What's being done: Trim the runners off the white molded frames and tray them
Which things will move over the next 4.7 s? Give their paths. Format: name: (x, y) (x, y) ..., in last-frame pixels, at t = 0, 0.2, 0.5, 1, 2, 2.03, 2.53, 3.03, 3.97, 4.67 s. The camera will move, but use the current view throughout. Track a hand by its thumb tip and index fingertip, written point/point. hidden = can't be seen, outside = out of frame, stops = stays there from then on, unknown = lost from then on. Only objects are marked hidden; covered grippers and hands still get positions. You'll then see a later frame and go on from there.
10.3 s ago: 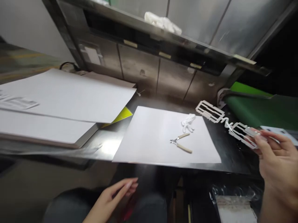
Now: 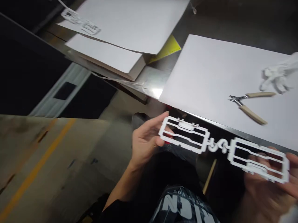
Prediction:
white molded plastic frame: (184, 134) (181, 132) (181, 131) (179, 130) (178, 164) (178, 165) (182, 166) (185, 169) (176, 169) (178, 170)
white molded frame with runner: (258, 160) (257, 158) (258, 158) (252, 158) (244, 143) (245, 144) (244, 153) (240, 159) (241, 161) (238, 161)
white cloth glove: (279, 76) (279, 76) (279, 76) (279, 76) (284, 74) (285, 76) outside (267, 151) (281, 151) (266, 149)
left hand: (161, 141)/(163, 113) (159, 137)/(162, 112) (161, 132)/(162, 111) (163, 128)/(159, 113) (185, 167)/(199, 169) (185, 168)/(200, 169) (186, 168)/(217, 166) (188, 173)/(207, 173) (185, 171)/(183, 189) (188, 172)/(189, 188)

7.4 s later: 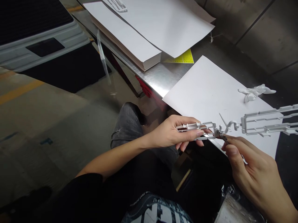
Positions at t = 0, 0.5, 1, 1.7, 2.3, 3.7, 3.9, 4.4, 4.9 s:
white molded plastic frame: (197, 131) (200, 131) (199, 132) (203, 126) (207, 130) (214, 156) (212, 157) (207, 150) (207, 149)
white molded frame with runner: (268, 122) (271, 127) (267, 129) (264, 117) (209, 96) stops
beige-handled cutters: (225, 138) (229, 139) (227, 139) (226, 131) (247, 141) (240, 133) stops
left hand: (207, 133)/(208, 133) (209, 134)/(211, 134) (206, 135)/(211, 135) (213, 128)/(215, 127) (218, 131)/(220, 132) (188, 170)/(195, 129) (186, 173)/(194, 129) (190, 160)/(192, 129) (189, 157)/(192, 128)
right hand: (227, 146)/(217, 140) (227, 148)/(222, 137) (225, 147)/(222, 136) (225, 137)/(222, 136) (218, 137)/(222, 127) (220, 169)/(234, 162) (217, 171)/(232, 163) (207, 164)/(233, 161) (206, 163)/(235, 159)

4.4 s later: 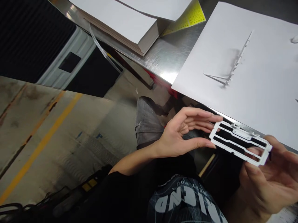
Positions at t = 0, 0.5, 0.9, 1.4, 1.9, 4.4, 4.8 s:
white molded plastic frame: (240, 143) (240, 143) (241, 144) (235, 145) (229, 141) (212, 152) (232, 175)
left hand: (215, 155)/(215, 118) (213, 152)/(215, 117) (216, 154)/(206, 116) (212, 153)/(207, 116) (212, 158)/(215, 132) (198, 138)/(200, 135) (219, 161)/(230, 165)
right hand: (239, 158)/(289, 158) (239, 158)/(296, 157) (249, 157)/(268, 152) (245, 159)/(256, 154) (233, 157)/(253, 150) (221, 162)/(249, 159) (231, 179)/(236, 177)

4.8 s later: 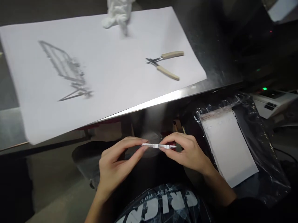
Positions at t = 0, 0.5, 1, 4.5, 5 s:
white molded plastic frame: (159, 146) (224, 135) (201, 126) hidden hidden
left hand: (146, 147)/(146, 144) (182, 139)/(179, 136) (182, 133)/(177, 131) unknown
right hand: (162, 149)/(159, 145) (223, 137)/(222, 135) (199, 127)/(199, 123) unknown

